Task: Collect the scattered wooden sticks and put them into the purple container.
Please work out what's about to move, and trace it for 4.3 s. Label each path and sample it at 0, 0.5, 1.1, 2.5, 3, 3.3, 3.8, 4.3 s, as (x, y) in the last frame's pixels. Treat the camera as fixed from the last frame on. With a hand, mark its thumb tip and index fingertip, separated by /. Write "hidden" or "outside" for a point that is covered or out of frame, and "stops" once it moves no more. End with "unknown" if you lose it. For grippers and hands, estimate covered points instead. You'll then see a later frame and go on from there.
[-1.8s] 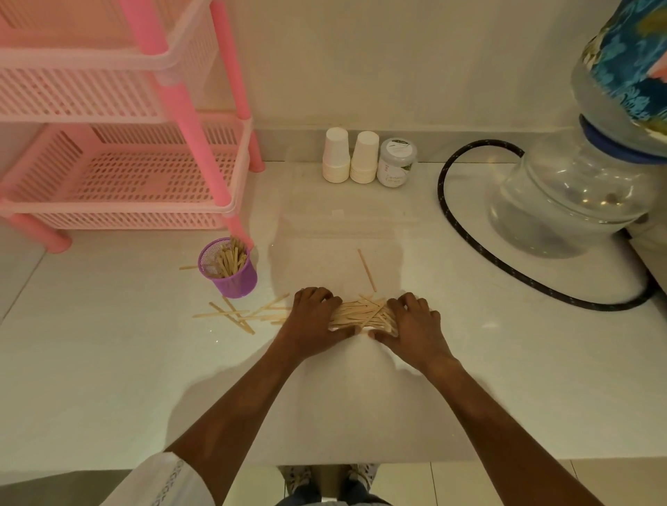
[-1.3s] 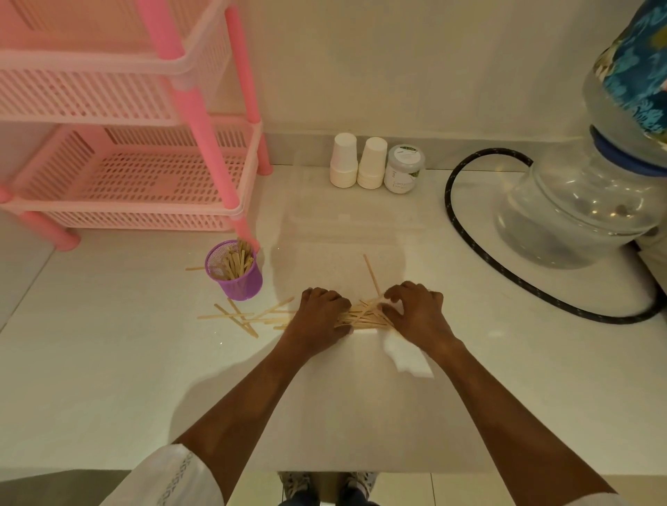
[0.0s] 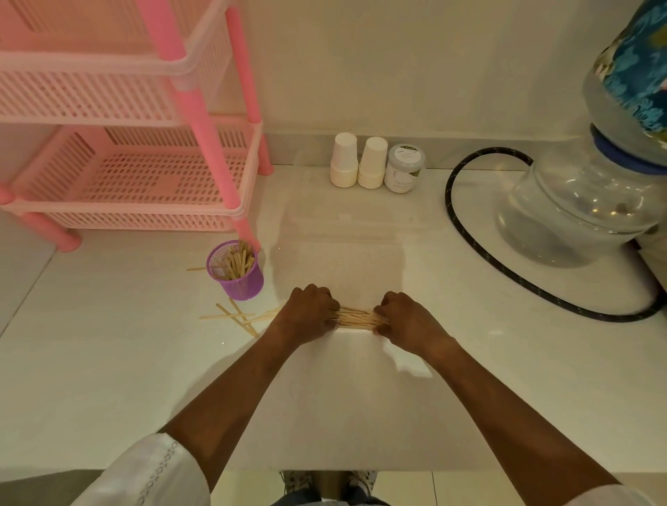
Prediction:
bunch of wooden sticks: (357, 318) (358, 322) (362, 320) (369, 311) (359, 281) (355, 264) (349, 247) (337, 234)
left hand: (338, 319)/(338, 308) (346, 325)/(346, 303) (344, 317)/(344, 311) (336, 311)/(332, 319) (327, 289)/(329, 288) (330, 278)/(333, 277) (340, 259)/(345, 254) (317, 245)/(316, 244)
right hand: (374, 327)/(378, 318) (378, 325)/(374, 321) (389, 322)/(386, 326) (406, 308)/(388, 302) (401, 298)/(388, 288) (379, 286)/(369, 281) (345, 263)/(337, 262) (344, 253)/(337, 254)

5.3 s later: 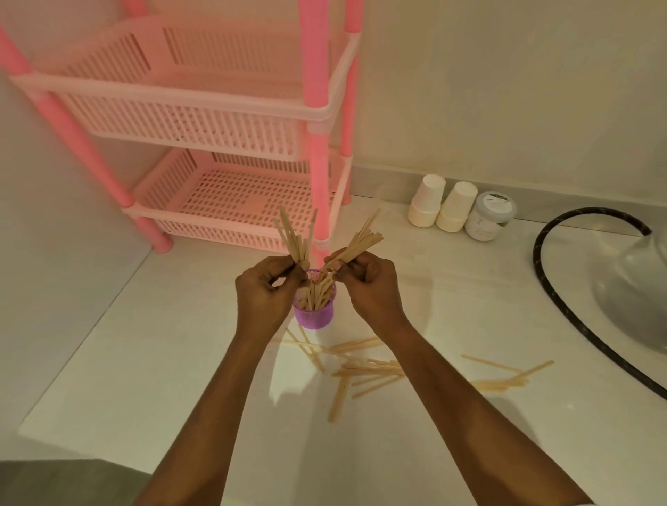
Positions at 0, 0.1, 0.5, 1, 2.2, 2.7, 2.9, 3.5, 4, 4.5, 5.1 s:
bunch of wooden sticks: (325, 250) (321, 254) (315, 274) (320, 281) hidden hidden hidden hidden hidden hidden hidden
bunch of wooden sticks: (369, 368) (369, 368) (369, 368) (369, 368) (369, 368) (411, 370) (411, 362) (395, 364) (387, 360) (395, 360) (409, 362)
left hand: (301, 267)/(301, 261) (301, 273)/(302, 267) (303, 288)/(309, 285) (310, 286)/(313, 276) (392, 348)/(387, 313) (385, 378)/(382, 336) (386, 361)/(390, 350) (363, 391)/(350, 329) (347, 396)/(347, 362) (362, 371)/(372, 364) (391, 402)/(397, 328)
right hand: (337, 266)/(331, 259) (332, 270)/(324, 263) (324, 279)/(315, 274) (320, 278)/(314, 275) (492, 344)/(476, 330) (519, 387)/(508, 371) (499, 377)/(494, 370) (457, 399)/(461, 351) (445, 374)/(433, 366) (430, 352)/(421, 341) (442, 379)/(430, 358)

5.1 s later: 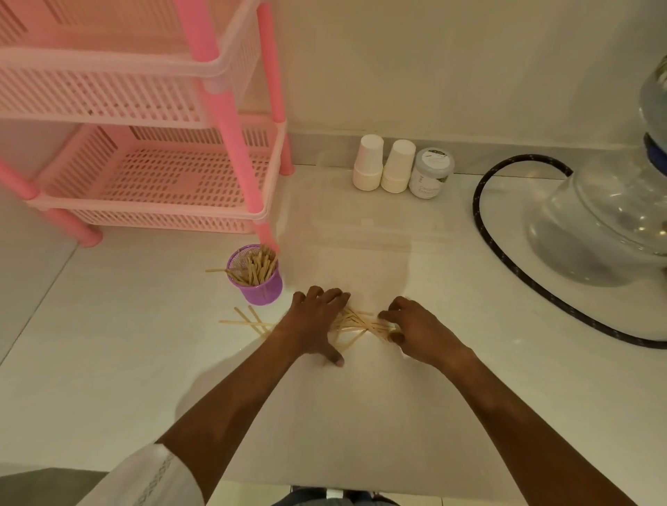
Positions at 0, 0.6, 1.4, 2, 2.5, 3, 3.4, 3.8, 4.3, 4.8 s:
bunch of wooden sticks: (360, 323) (350, 320) (350, 321) (350, 321) (346, 302) (313, 261) (241, 220) (235, 220) (238, 246) (243, 254)
left hand: (343, 363)/(345, 293) (330, 322)/(334, 314) (333, 317)/(334, 311) (330, 314)/(334, 315) (318, 299)/(322, 301) (296, 281)/(296, 275) (244, 243)/(238, 230) (236, 248)/(234, 238) (241, 264)/(238, 251) (250, 264)/(252, 253)
right hand: (390, 335)/(379, 317) (365, 324)/(366, 314) (374, 317)/(366, 319) (382, 317)/(371, 323) (382, 307)/(373, 297) (361, 285)/(356, 284) (330, 264)/(323, 266) (265, 228)/(258, 220) (266, 244)/(259, 234) (252, 242)/(250, 233)

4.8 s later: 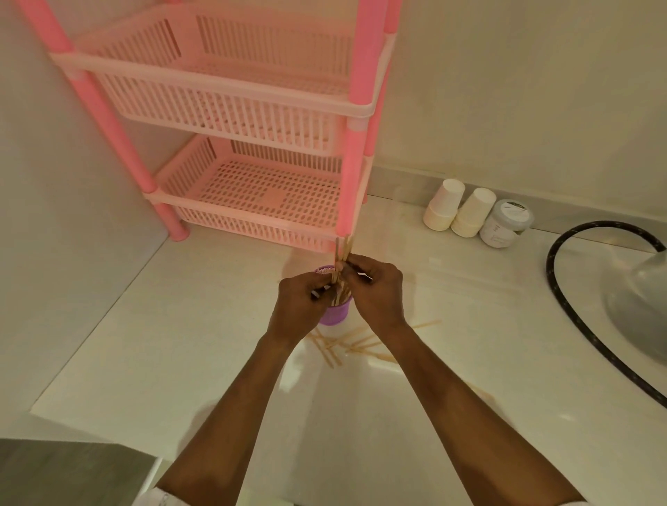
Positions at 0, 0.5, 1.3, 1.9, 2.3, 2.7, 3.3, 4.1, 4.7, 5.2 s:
bunch of wooden sticks: (352, 346) (352, 346) (352, 346) (354, 349) (344, 353) (362, 352) (380, 344) (393, 342) (409, 347) (424, 356)
left hand: (337, 285)/(340, 275) (331, 273)/(331, 261) (291, 271)/(294, 264) (296, 301)/(297, 283) (299, 331)/(292, 333) (310, 353)/(304, 354) (348, 362)/(350, 363) (372, 332)/(383, 297) (376, 332)/(386, 322) (373, 394)/(389, 328)
right hand: (344, 265)/(342, 255) (344, 280)/(336, 265) (380, 311)/(375, 301) (388, 363)/(368, 341) (373, 372)/(357, 351) (323, 417)/(315, 410) (416, 383)/(409, 383) (420, 358)/(429, 325) (458, 371)/(448, 366) (478, 404)/(483, 356)

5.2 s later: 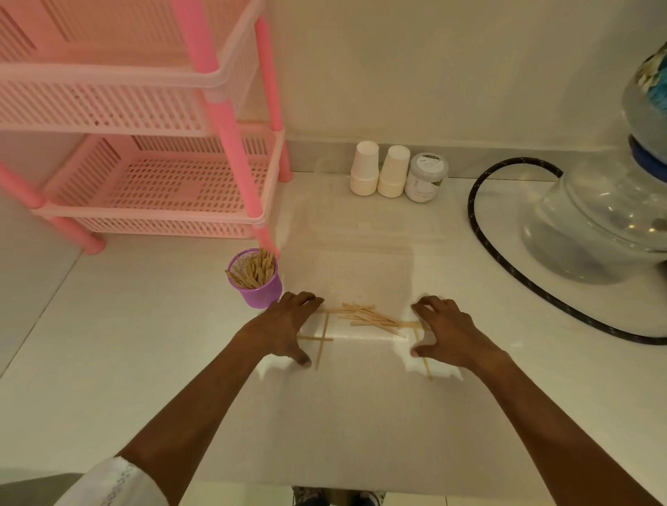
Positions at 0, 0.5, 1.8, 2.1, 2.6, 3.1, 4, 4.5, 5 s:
bunch of wooden sticks: (368, 318) (370, 316) (374, 319) (375, 318) (366, 316) (355, 315) (371, 312) (362, 313) (364, 310)
left hand: (311, 364)/(321, 298) (345, 336)/(338, 309) (352, 325)/(374, 281) (351, 324)/(365, 292) (349, 320)/(349, 298) (315, 336)/(323, 296) (361, 304)/(367, 284) (341, 332)/(340, 299) (339, 309)/(342, 302)
right hand: (411, 351)/(413, 306) (407, 323)/(399, 322) (397, 360)/(405, 308) (409, 332)/(402, 318) (392, 322)/(385, 319) (368, 330)/(376, 299) (386, 325)/(383, 297) (413, 331)/(403, 322) (421, 329)/(417, 324)

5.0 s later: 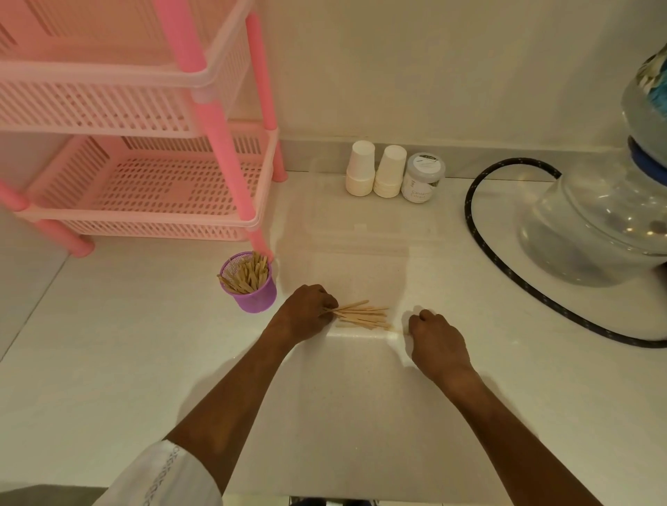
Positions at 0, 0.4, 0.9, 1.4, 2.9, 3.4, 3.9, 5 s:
bunch of wooden sticks: (360, 315) (359, 313) (357, 315) (354, 317) (344, 307) (345, 308) (343, 308) (349, 314)
left hand: (335, 313)/(337, 305) (336, 311)/(339, 304) (347, 332)/(341, 301) (339, 313)/(340, 310) (323, 307)/(324, 299) (336, 319)/(329, 303) (336, 314)/(332, 302) (337, 305)/(335, 302)
right hand: (418, 334)/(413, 328) (380, 342)/(373, 345) (370, 329)/(370, 296) (374, 316)/(370, 313) (376, 315)/(371, 319) (381, 317)/(371, 311) (358, 320)/(352, 304) (375, 320)/(369, 313)

